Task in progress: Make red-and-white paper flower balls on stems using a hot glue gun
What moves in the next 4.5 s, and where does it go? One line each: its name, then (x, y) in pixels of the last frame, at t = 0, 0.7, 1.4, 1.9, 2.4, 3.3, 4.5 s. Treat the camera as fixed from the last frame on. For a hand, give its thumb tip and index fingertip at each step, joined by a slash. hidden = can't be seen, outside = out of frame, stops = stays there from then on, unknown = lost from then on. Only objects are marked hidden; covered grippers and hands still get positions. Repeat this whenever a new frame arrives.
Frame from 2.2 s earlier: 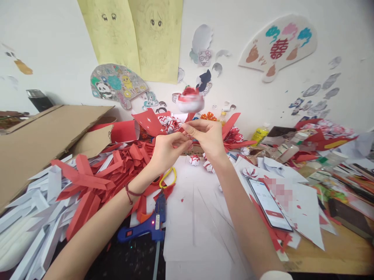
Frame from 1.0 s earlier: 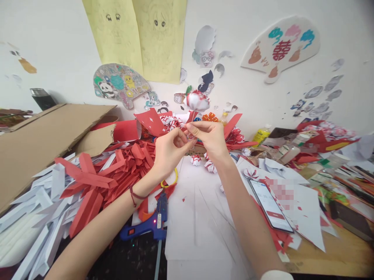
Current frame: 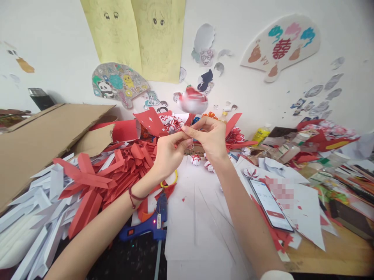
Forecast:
red-and-white paper flower ball on stem: (193, 101) (193, 103) (191, 104) (192, 103) (200, 107) (205, 107) (209, 107)
left hand: (190, 140)/(192, 145) (195, 138)/(197, 145) (195, 140)/(198, 139) (195, 140)/(190, 144) (194, 139)/(189, 143) (194, 139)/(189, 139) (194, 132)/(196, 137)
right hand: (181, 126)/(192, 131) (183, 125)/(196, 132) (184, 125)/(192, 130) (185, 124)/(184, 125) (185, 125)/(183, 127) (192, 121)/(188, 123) (192, 121)/(188, 123)

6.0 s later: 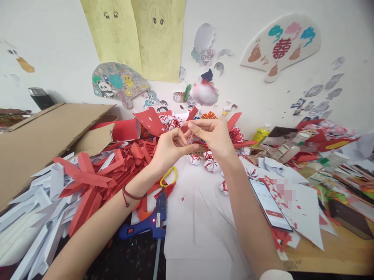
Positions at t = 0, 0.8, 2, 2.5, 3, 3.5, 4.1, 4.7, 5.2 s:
red-and-white paper flower ball on stem: (204, 93) (205, 100) (218, 91) (208, 79) (157, 89) (201, 75) (221, 63) (209, 54) (210, 62)
left hand: (201, 146)/(185, 146) (202, 143)/(194, 144) (193, 141)/(192, 146) (197, 144)/(198, 146) (192, 141)/(190, 147) (190, 139)/(189, 147) (198, 141)/(197, 148) (194, 142)/(192, 153) (197, 144)/(196, 146)
right hand: (187, 122)/(183, 125) (187, 123)/(184, 124) (190, 122)/(185, 124) (191, 120)/(185, 123) (181, 130)/(182, 128) (186, 120)/(188, 123) (195, 115)/(191, 117) (185, 125)/(185, 129) (186, 123)/(186, 124)

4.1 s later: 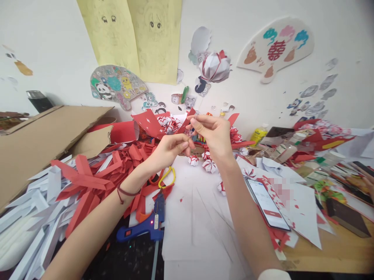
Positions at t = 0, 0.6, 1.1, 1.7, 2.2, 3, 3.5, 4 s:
red-and-white paper flower ball on stem: (215, 67) (203, 58) (204, 65) (197, 64) (222, 73) (242, 88) (208, 73) (194, 76)
left hand: (194, 142)/(194, 149) (191, 144)/(189, 154) (193, 146)/(193, 147) (203, 152)/(185, 147) (203, 148)/(194, 147) (194, 144)/(193, 150) (196, 143)/(196, 149) (196, 150)/(193, 153)
right hand: (191, 117)/(188, 119) (181, 126)/(182, 130) (182, 125)/(183, 126) (182, 125)/(180, 128) (182, 126)/(182, 128) (185, 125)/(184, 129) stops

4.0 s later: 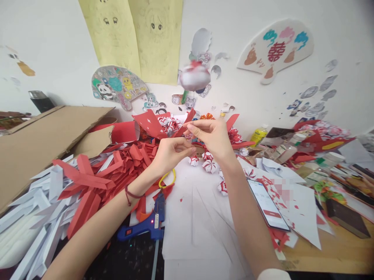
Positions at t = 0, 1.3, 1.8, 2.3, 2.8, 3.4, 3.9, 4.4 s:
red-and-white paper flower ball on stem: (195, 77) (225, 98) (223, 94) (202, 90) (201, 91) (205, 93) (189, 99) (194, 98)
left hand: (197, 150)/(193, 153) (193, 144)/(192, 145) (192, 143)/(194, 146) (197, 149)/(193, 148) (197, 147)/(201, 148) (197, 150)/(192, 154) (203, 154)/(193, 149) (202, 153)/(196, 153)
right hand: (185, 124)/(184, 127) (192, 127)/(188, 126) (195, 121)/(190, 122) (194, 116)/(190, 122) (193, 118)/(193, 122) (192, 120)/(191, 123) (190, 121)/(188, 125) (193, 120)/(189, 123)

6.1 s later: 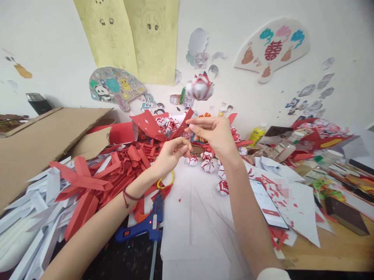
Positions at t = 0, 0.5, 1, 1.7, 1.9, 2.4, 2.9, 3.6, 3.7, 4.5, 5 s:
red-and-white paper flower ball on stem: (200, 88) (192, 89) (191, 89) (188, 89) (191, 89) (194, 88) (198, 89) (194, 92) (191, 95) (196, 156) (202, 152)
left hand: (194, 145)/(192, 152) (195, 149)/(196, 153) (197, 149)/(182, 154) (199, 153)/(193, 150) (199, 153)/(193, 151) (200, 154)/(194, 153) (200, 156)/(195, 154) (199, 155)/(196, 148) (198, 156)/(196, 148) (159, 118)/(157, 115) (180, 167)/(180, 169)
right hand: (188, 124)/(186, 123) (186, 125)/(186, 124) (186, 125)/(184, 125) (189, 123)/(187, 122) (190, 122)/(188, 121) (192, 121)/(189, 120) (194, 119)/(190, 119) (193, 119)/(189, 119) (194, 118)/(188, 120) (210, 157)/(209, 162) (209, 154)/(212, 154)

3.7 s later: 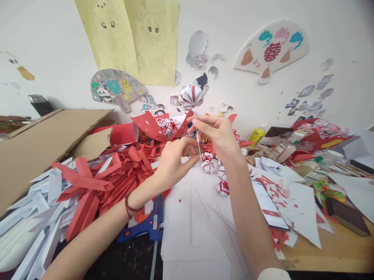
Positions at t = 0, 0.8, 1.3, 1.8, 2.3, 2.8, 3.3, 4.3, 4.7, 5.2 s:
red-and-white paper flower ball on stem: (191, 96) (196, 156) (202, 153) (201, 179) stops
red-and-white paper flower ball: (192, 161) (192, 161) (192, 161) (192, 161) (194, 157) (226, 197) (201, 202) (182, 189) (180, 190) (178, 189)
blue hot glue gun: (151, 223) (151, 223) (151, 223) (151, 223) (151, 223) (151, 223) (151, 223) (151, 223) (141, 232) (114, 230)
left hand: (198, 156)/(196, 149) (159, 119)/(158, 116) (180, 167)/(181, 169) (199, 160)/(196, 153) (198, 161)/(190, 139) (163, 201)/(168, 190) (133, 230)/(143, 212) (120, 240)/(135, 214) (119, 239)/(133, 213) (101, 245)/(112, 218)
right hand: (193, 119)/(188, 121) (210, 158)/(209, 163) (209, 155)/(212, 155) (199, 161)/(203, 161) (210, 168)/(201, 141) (236, 196)/(228, 174) (216, 198)/(203, 188) (179, 192)/(174, 185) (174, 192)/(170, 187) (173, 192)/(169, 185)

